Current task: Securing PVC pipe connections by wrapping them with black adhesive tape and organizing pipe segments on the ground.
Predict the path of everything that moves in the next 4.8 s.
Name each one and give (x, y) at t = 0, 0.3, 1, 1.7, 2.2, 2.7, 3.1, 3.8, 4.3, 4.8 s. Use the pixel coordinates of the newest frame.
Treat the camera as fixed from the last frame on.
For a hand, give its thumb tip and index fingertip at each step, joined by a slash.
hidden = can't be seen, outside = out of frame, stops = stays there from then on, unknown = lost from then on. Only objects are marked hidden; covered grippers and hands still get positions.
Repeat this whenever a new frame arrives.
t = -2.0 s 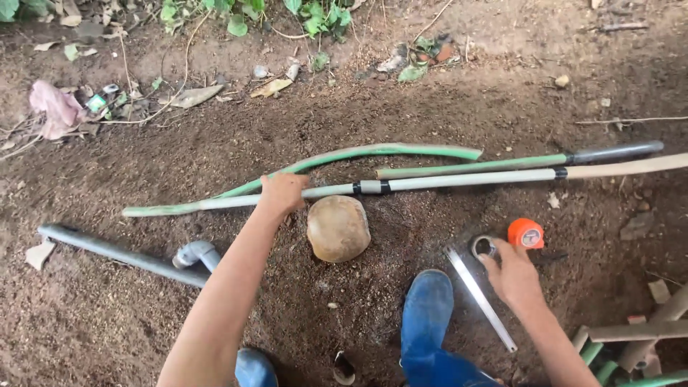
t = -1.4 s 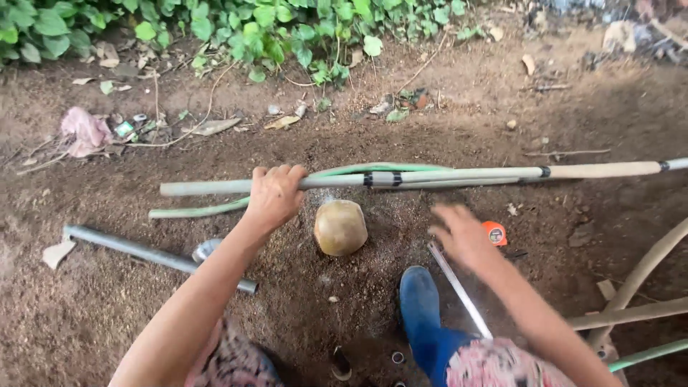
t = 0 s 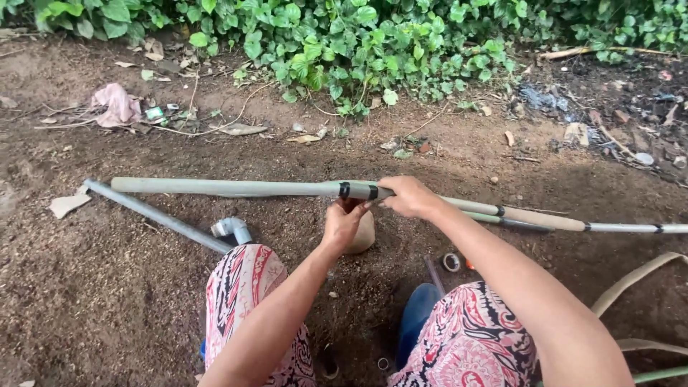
left hand: (371, 206)/(365, 202) (374, 205)/(369, 206) (376, 201)/(377, 205) (387, 199)/(378, 207) (337, 170)/(343, 175) (351, 174)/(353, 177) (351, 176)/(358, 179) (286, 157)/(303, 162) (312, 152)/(322, 159) (345, 164)/(343, 169)
right hand: (381, 208)/(376, 194) (385, 212)/(380, 194) (384, 209)/(380, 196) (396, 200)/(386, 191) (394, 204)/(384, 189) (394, 197)/(382, 180) (381, 201)/(376, 184) (379, 204)/(382, 191) (389, 205)/(390, 197) (389, 210)/(388, 204)

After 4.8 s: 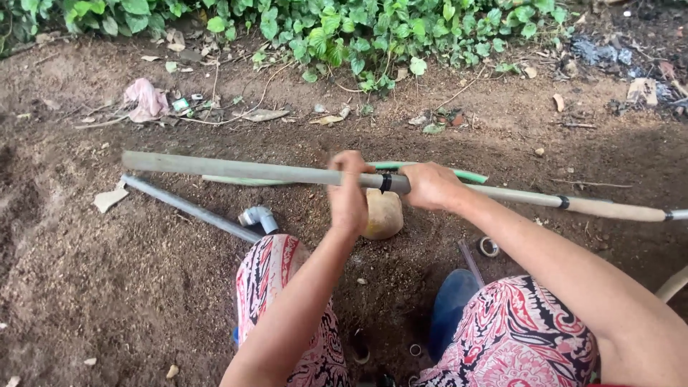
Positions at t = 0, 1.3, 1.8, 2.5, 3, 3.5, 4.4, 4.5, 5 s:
left hand: (358, 153)/(356, 158) (386, 168)/(383, 166) (389, 178)/(382, 175) (379, 175)/(372, 170) (383, 175)/(374, 171) (370, 170)/(366, 171) (371, 166)/(362, 164) (374, 167)/(368, 166) (378, 169)/(374, 178)
right hand: (407, 199)/(406, 193) (438, 200)/(428, 185) (433, 202)/(427, 187) (417, 194)/(408, 179) (421, 196)/(413, 181) (423, 194)/(414, 180) (431, 197)/(423, 183) stops

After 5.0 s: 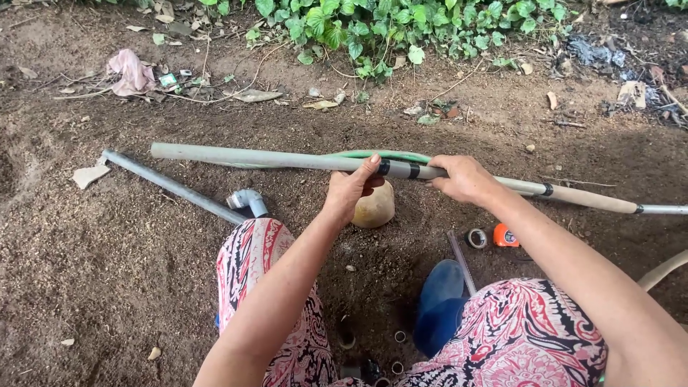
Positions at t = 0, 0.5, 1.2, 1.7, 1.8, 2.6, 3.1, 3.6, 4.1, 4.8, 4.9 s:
long pale PVC pipe with black taped joints: (478, 181) (479, 182) (482, 179) (482, 183) (483, 183) (483, 182) (484, 180) (487, 180) (486, 180) (466, 182) (462, 182)
left hand: (379, 156)/(373, 165) (376, 155)/(373, 173) (392, 167)/(384, 157) (391, 165)/(387, 159) (380, 156)/(378, 156) (381, 154)/(377, 162) (371, 157)/(371, 150) (377, 158)/(378, 155) (398, 169)/(387, 155) (387, 169)/(380, 177) (379, 170)/(371, 178)
right hand: (432, 188)/(424, 172) (433, 186)/(425, 171) (431, 186)/(422, 169) (422, 191)/(411, 169) (423, 191)/(412, 169) (424, 188)/(410, 165) (425, 184)/(411, 162) (426, 181)/(414, 161) (423, 186)/(412, 163) (441, 186)/(433, 165) (444, 187)/(436, 166)

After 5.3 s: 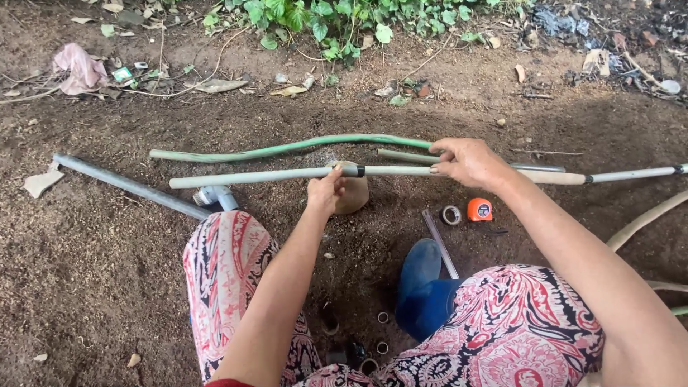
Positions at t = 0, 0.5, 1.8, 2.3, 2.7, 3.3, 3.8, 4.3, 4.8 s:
long pale PVC pipe with black taped joints: (435, 171) (437, 174) (432, 181) (432, 181) (432, 181) (425, 181) stops
left hand: (340, 168)/(331, 175) (335, 177)/(328, 184) (330, 147)/(334, 108) (285, 168)/(291, 140) (286, 155)/(288, 139) (328, 183)/(337, 159) (313, 181)/(317, 167) stops
right hand: (439, 172)/(428, 152) (467, 182)/(458, 163) (566, 218)/(563, 197) (476, 219)/(475, 203) (391, 220)/(387, 210) (448, 157)/(447, 161) (439, 175)/(439, 184) (424, 169)/(434, 174) (415, 179)/(418, 180)

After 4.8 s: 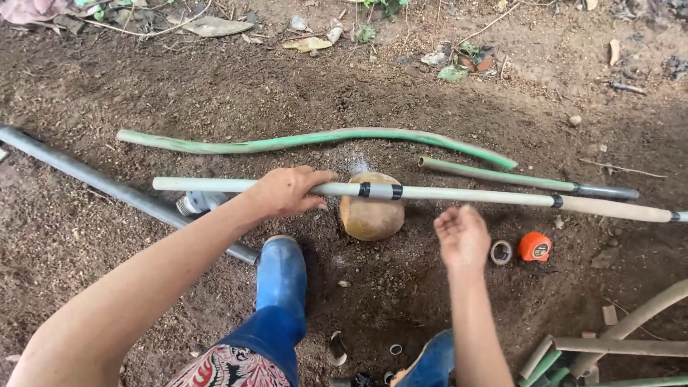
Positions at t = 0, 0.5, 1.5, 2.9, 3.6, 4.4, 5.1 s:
left hand: (324, 201)/(334, 175) (324, 198)/(331, 176) (324, 200)/(334, 178) (323, 193)/(327, 176) (266, 179)/(263, 162) (194, 222)/(178, 196) (163, 215)/(154, 233)
right hand: (465, 206)/(470, 210) (400, 206)/(412, 178) (384, 207)/(391, 182) (384, 204)/(395, 182) (382, 212)/(392, 191) stops

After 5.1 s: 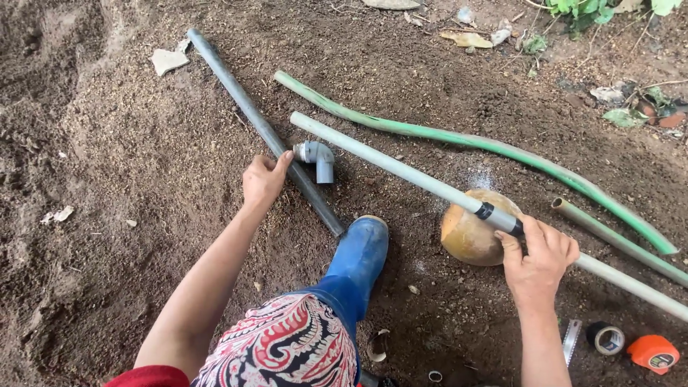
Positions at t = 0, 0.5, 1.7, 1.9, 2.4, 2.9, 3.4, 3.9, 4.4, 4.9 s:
dark grey straight PVC pipe: (269, 135) (264, 133) (155, 100) (164, 94) (167, 74) (163, 63) (186, 59) (218, 72) (263, 90) (320, 127)
left hand: (287, 155)/(274, 168) (282, 155)/(281, 163) (179, 99)/(188, 99) (187, 92)/(196, 94) (195, 77)/(200, 82) (195, 69)/(199, 73) (209, 65)/(214, 69) (247, 84)/(252, 84) (302, 110)/(297, 108) (363, 151)/(354, 141)

